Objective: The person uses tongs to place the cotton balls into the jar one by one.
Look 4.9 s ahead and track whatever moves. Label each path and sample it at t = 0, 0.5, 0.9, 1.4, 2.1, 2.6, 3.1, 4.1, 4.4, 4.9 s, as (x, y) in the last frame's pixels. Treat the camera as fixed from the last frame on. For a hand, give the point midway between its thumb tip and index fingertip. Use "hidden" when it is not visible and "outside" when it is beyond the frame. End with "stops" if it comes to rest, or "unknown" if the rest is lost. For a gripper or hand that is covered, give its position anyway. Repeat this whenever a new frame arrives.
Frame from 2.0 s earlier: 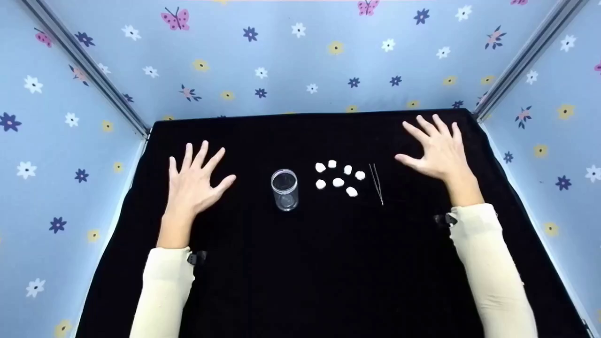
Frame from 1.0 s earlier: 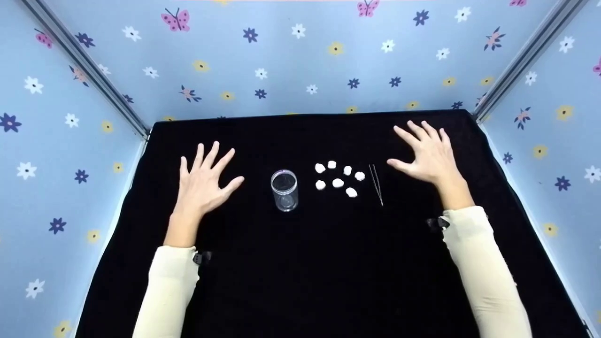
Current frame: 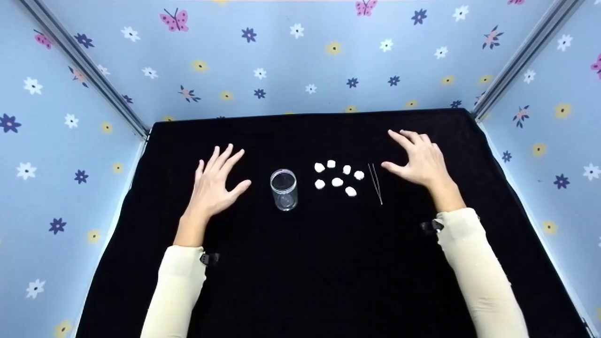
left hand: (241, 162) (246, 166) (251, 169) (254, 170) (263, 175) (268, 178) (271, 181) (276, 185) stops
right hand: (380, 144) (377, 147) (375, 149) (373, 153) (371, 161) (369, 164) (366, 170) (366, 175) (369, 175) (371, 176)

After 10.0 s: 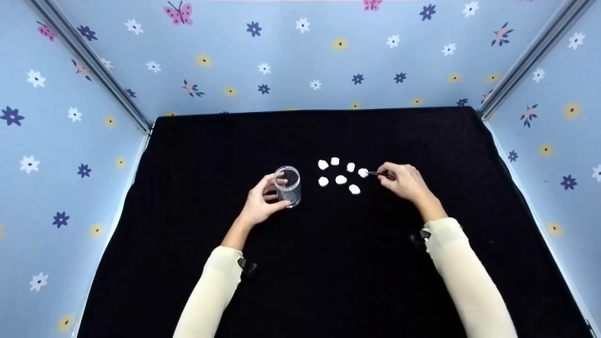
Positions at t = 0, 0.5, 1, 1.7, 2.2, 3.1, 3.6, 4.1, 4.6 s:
metal tweezers: (378, 174) (380, 167) (378, 164) (369, 160) (361, 158) (347, 156) (334, 159) (322, 163) (311, 165)
white cotton ball: (362, 173) (364, 165) (361, 162) (350, 158) (342, 158) (327, 156) (314, 159) (302, 163) (292, 167)
right hand: (373, 172) (375, 164) (372, 161) (362, 158) (355, 157) (341, 154) (329, 157) (316, 160) (306, 163)

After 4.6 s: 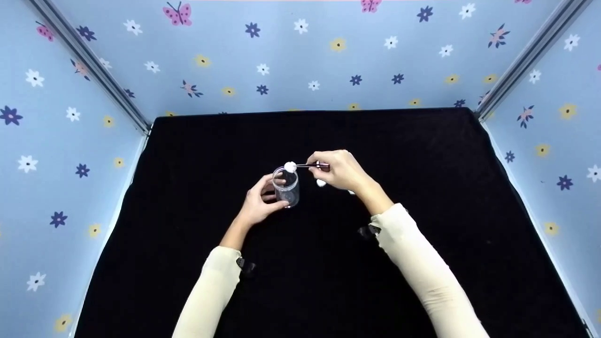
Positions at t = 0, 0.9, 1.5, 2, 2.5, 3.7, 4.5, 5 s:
metal tweezers: (309, 165) (305, 168) (310, 165) (320, 161) (330, 157) (349, 155) (360, 161) (362, 165)
white cotton ball: (290, 167) (283, 197) stops
right hand: (304, 163) (301, 167) (307, 163) (314, 158) (326, 155) (344, 153) (355, 159) (358, 164)

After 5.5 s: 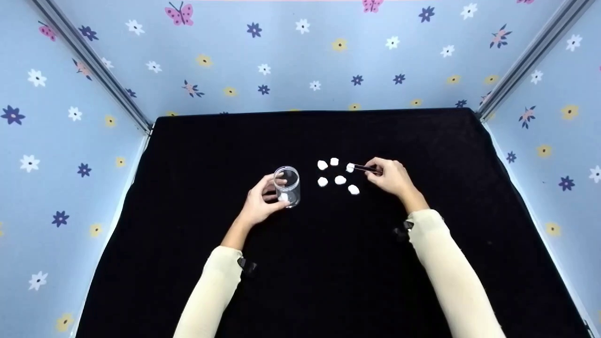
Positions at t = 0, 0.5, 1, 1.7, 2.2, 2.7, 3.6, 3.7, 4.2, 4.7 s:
metal tweezers: (365, 168) (365, 169) (365, 169) (367, 166) (370, 160) (368, 158) (354, 154) (353, 154) (348, 152) (340, 153)
white cotton ball: (350, 167) (350, 168) (350, 168) (351, 165) (353, 158) (351, 156) (336, 154) (335, 153) (329, 152) (320, 154)
right hand: (360, 167) (360, 167) (360, 168) (362, 165) (365, 159) (362, 157) (349, 153) (347, 152) (342, 151) (334, 151)

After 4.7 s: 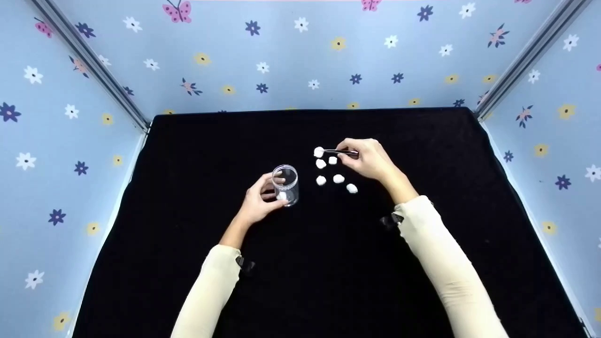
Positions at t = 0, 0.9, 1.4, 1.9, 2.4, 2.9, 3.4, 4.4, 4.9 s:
metal tweezers: (338, 151) (319, 157) (310, 162) (305, 164) (305, 165) (305, 164) (311, 164) (331, 162) (334, 166)
white cotton ball: (318, 152) (300, 159) (289, 164) (285, 168) (285, 169) (284, 190) stops
right hand: (333, 150) (314, 155) (304, 160) (300, 162) (300, 163) (300, 162) (307, 161) (326, 160) (329, 164)

